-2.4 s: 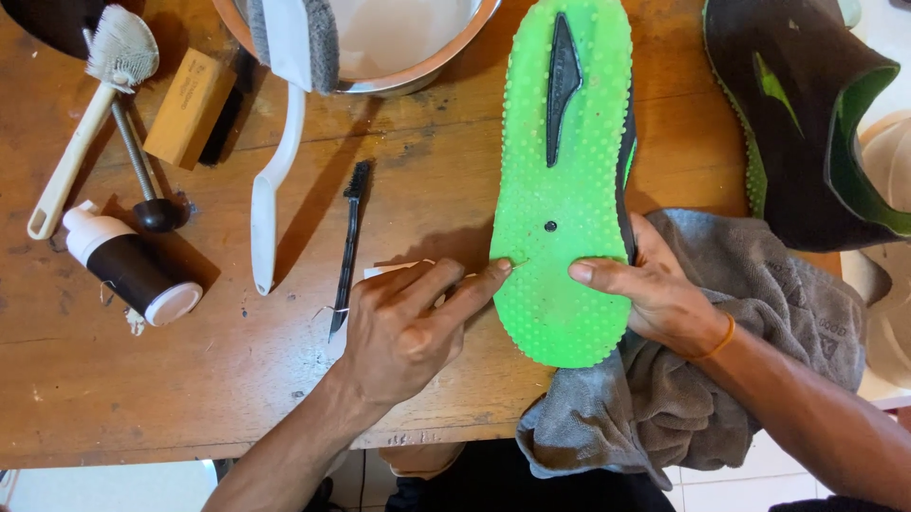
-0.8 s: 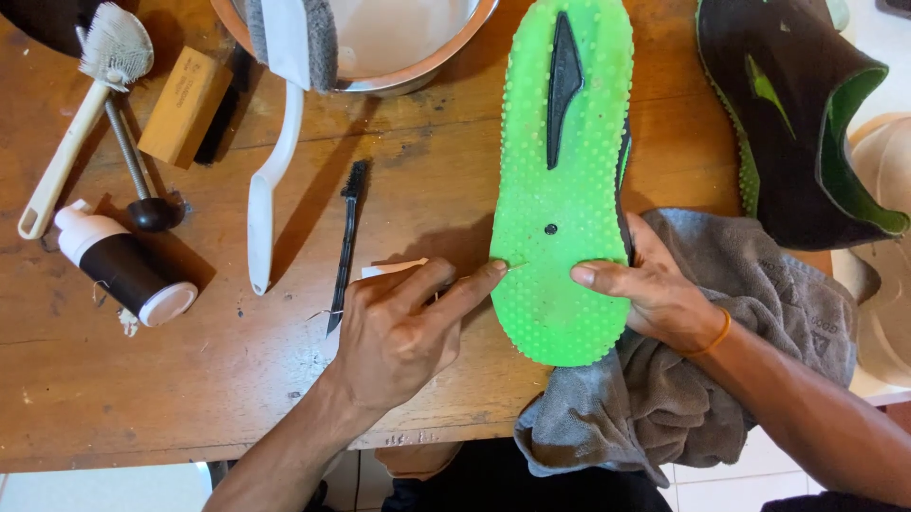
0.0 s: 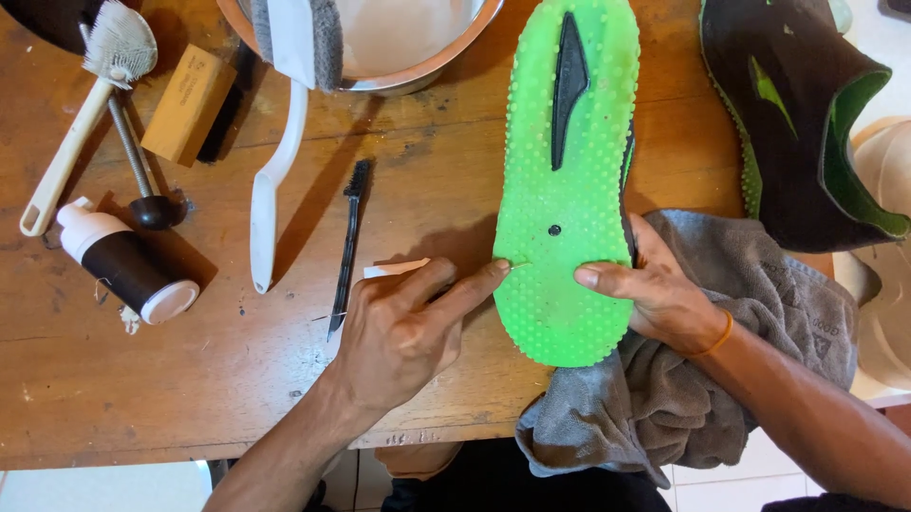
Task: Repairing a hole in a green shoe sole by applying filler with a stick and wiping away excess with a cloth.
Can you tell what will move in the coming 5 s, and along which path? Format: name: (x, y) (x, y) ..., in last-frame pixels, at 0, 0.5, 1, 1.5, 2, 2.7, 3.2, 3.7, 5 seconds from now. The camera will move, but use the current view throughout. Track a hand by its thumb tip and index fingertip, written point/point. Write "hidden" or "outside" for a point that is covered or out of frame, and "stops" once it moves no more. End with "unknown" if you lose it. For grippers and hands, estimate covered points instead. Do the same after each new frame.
left hand: (443, 285)/(502, 262) (449, 284)/(503, 262) (448, 284)/(501, 262) (448, 282)/(501, 263) (442, 289)/(505, 265) (436, 286)/(505, 266) (427, 291)/(507, 266) (452, 278)/(505, 265) (472, 286)/(508, 270)

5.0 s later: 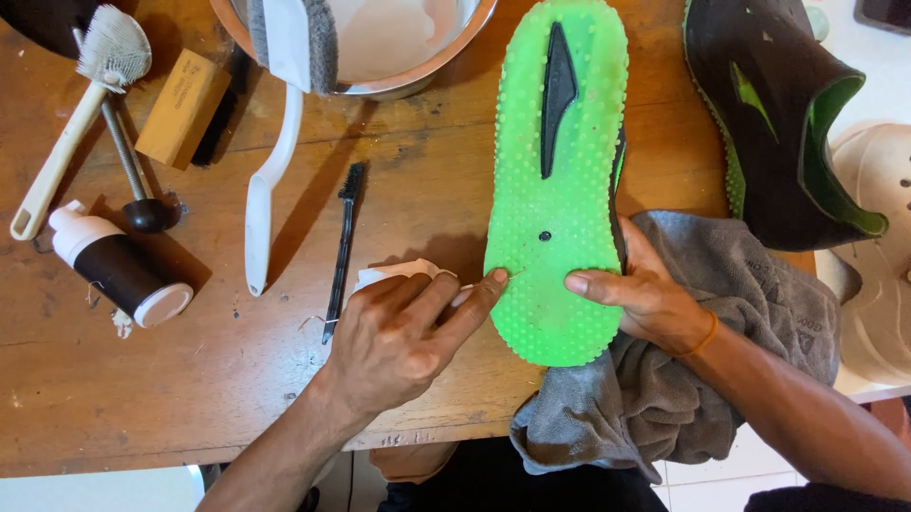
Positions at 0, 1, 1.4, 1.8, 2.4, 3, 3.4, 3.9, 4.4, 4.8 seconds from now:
left hand: (466, 287)/(502, 271) (449, 282)/(501, 270) (468, 287)/(503, 276) (455, 286)/(504, 273) (439, 282)/(502, 268) (435, 287)/(500, 268) (448, 285)/(502, 270) (434, 284)/(495, 271) (444, 281)/(495, 270) (457, 288)/(499, 275)

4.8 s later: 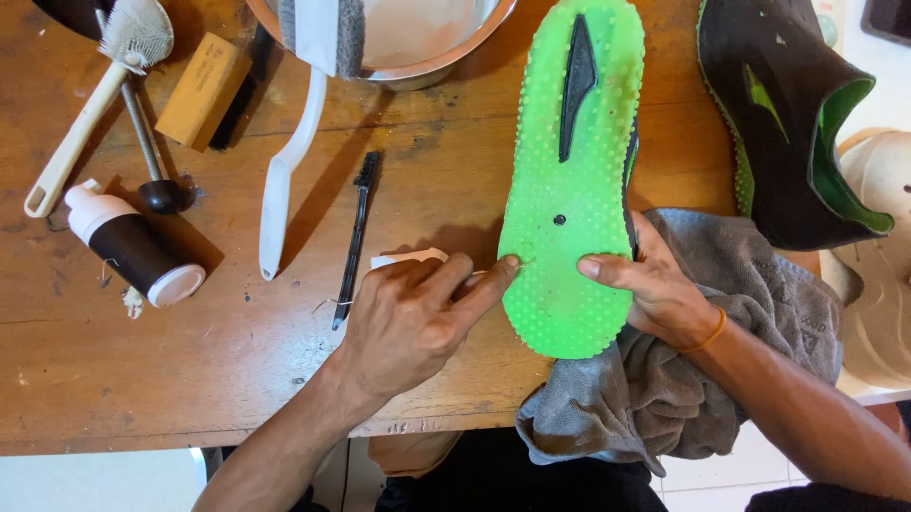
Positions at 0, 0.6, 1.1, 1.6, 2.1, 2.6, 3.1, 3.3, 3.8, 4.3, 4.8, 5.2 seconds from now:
thin white stick: (464, 277) (450, 271) (426, 276) (526, 299) (550, 285) (465, 266) (506, 304) (512, 319) (512, 311) (494, 304) (430, 263) (394, 245)
white tissue: (408, 259) (426, 268) (439, 275) (523, 265) (515, 282) (489, 255) (506, 258) (503, 254) (504, 252) (510, 260) (422, 313) (426, 275)
left hand: (471, 274)/(514, 260) (460, 272)/(501, 259) (435, 288)/(430, 273) (505, 273)/(540, 267) (524, 278)/(524, 277) (493, 257)/(491, 266) (514, 276)/(534, 264) (506, 283)/(534, 268) (515, 259)/(512, 257) (518, 265)/(518, 259) (462, 249)/(435, 262) (389, 255)/(414, 240)
right hand: (583, 267)/(581, 215) (582, 267)/(574, 221) (588, 260)/(583, 216) (576, 266)/(586, 236) (567, 272)/(579, 242) (573, 279)/(582, 249) (570, 281)/(581, 253) (566, 277)/(577, 247) (564, 276)/(576, 242) (565, 277)/(576, 242) (589, 272)/(586, 220) (585, 267)/(572, 212)

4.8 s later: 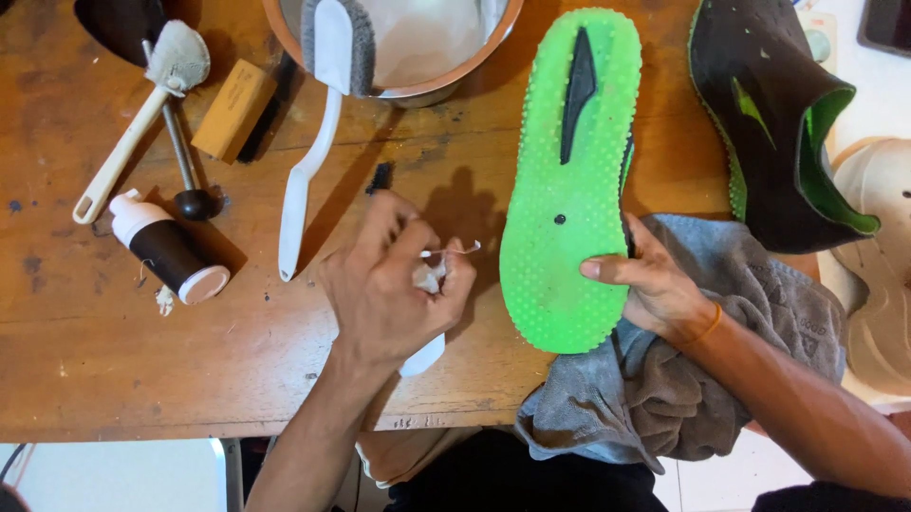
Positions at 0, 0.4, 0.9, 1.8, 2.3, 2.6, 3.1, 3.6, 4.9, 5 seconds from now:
black shoe with green sole: (571, 181) (567, 184) (587, 199) (572, 201) (582, 196) (568, 199) (559, 212) (565, 203) (564, 193) (563, 194)
thin white stick: (430, 253) (395, 233) (411, 248) (445, 53) outside (485, 111) (451, 239) (467, 248) (486, 242) (487, 243)
white tissue: (426, 306) (429, 269) (417, 244) stops
left hand: (459, 241)/(435, 253) (391, 240)/(414, 229) (421, 228)/(449, 225) outside outside (433, 138)/(468, 113) (442, 241)/(488, 232) (478, 250)/(509, 237) (504, 237)/(516, 227) (504, 239)/(515, 228)
right hand: (584, 268)/(581, 221) (581, 264)/(570, 214) (599, 254)/(583, 245) (589, 243)/(566, 216) (597, 234)/(573, 225) (580, 265)/(568, 228) (571, 276)/(562, 240) stops

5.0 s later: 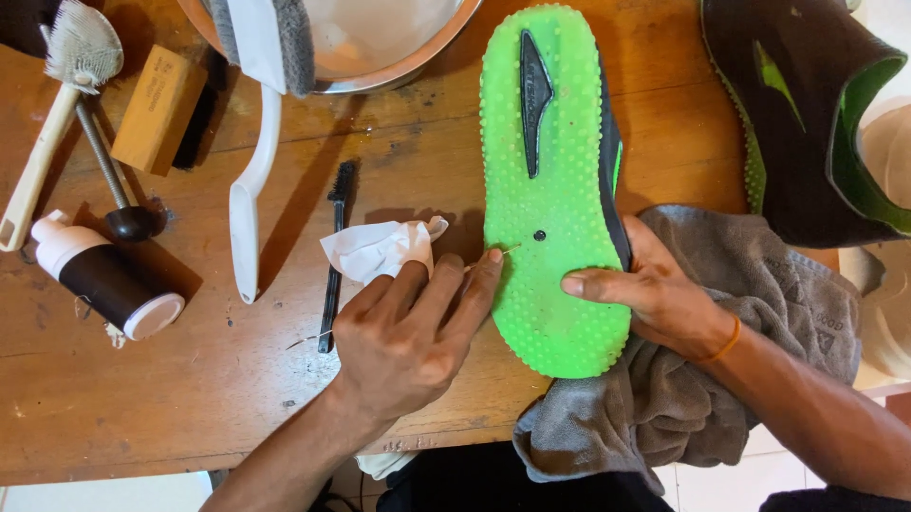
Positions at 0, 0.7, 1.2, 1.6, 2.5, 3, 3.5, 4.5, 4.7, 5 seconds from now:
black shoe with green sole: (554, 191) (543, 196) (545, 196) (545, 195) (552, 196) (542, 199) (532, 207) stops
thin white stick: (465, 269) (463, 271) (464, 270) (445, 284) (472, 290) (475, 279) (468, 287) (406, 270) (406, 268) (400, 262)
left hand: (485, 261)/(498, 250) (445, 291)/(479, 266) (442, 277)/(476, 258) (428, 285)/(488, 264) (462, 301)/(489, 266) (413, 326)/(476, 278) (397, 305)/(454, 308) (449, 279)/(468, 295) (446, 277)/(470, 290) (445, 273)/(475, 284)
right hand: (568, 284)/(558, 237) (563, 297)/(548, 238) (566, 299)/(546, 238) (568, 300)/(545, 241) (563, 299)/(561, 236) (558, 305)/(546, 247) (552, 311)/(534, 259) (553, 307)/(536, 252) (555, 306)/(541, 250) (554, 308)/(532, 249)

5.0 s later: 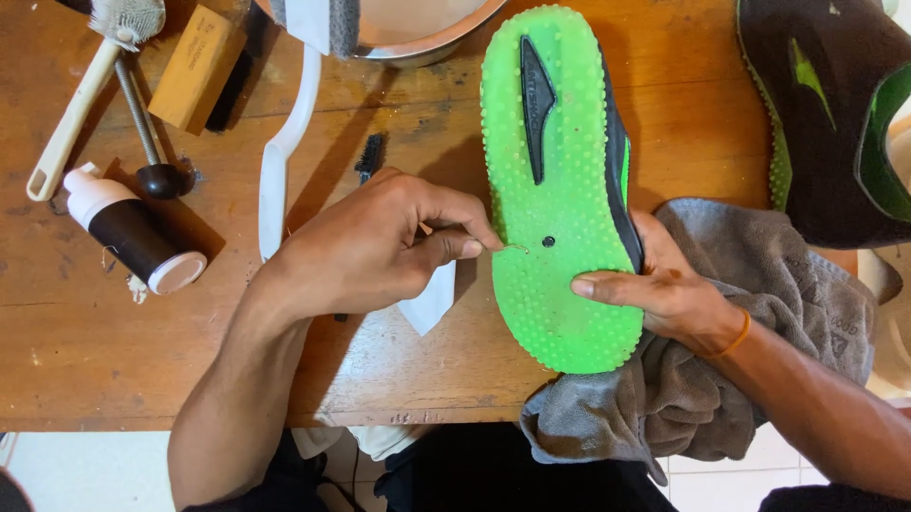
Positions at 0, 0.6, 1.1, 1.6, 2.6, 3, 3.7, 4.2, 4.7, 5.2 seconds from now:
thin white stick: (430, 229) (428, 222) (437, 238) (428, 246) (507, 246) (483, 256) (492, 264) (492, 265) (498, 264) (494, 278)
left hand: (473, 243)/(501, 257) (478, 244)/(500, 255) (485, 250)/(504, 256) (482, 251)/(500, 243) (486, 249)/(502, 244) (492, 267)/(503, 249) (480, 264)/(491, 276) (489, 259)/(487, 277) (491, 258)/(495, 275) (483, 276)/(495, 287)
right hand: (574, 290)/(554, 233) (577, 289)/(560, 232) (581, 288)/(559, 226) (583, 288)/(565, 223) (584, 287)/(565, 228) (584, 285)/(580, 228) (577, 288)/(555, 241) (580, 291)/(557, 235) (584, 290)/(563, 234) (586, 298)/(559, 242)

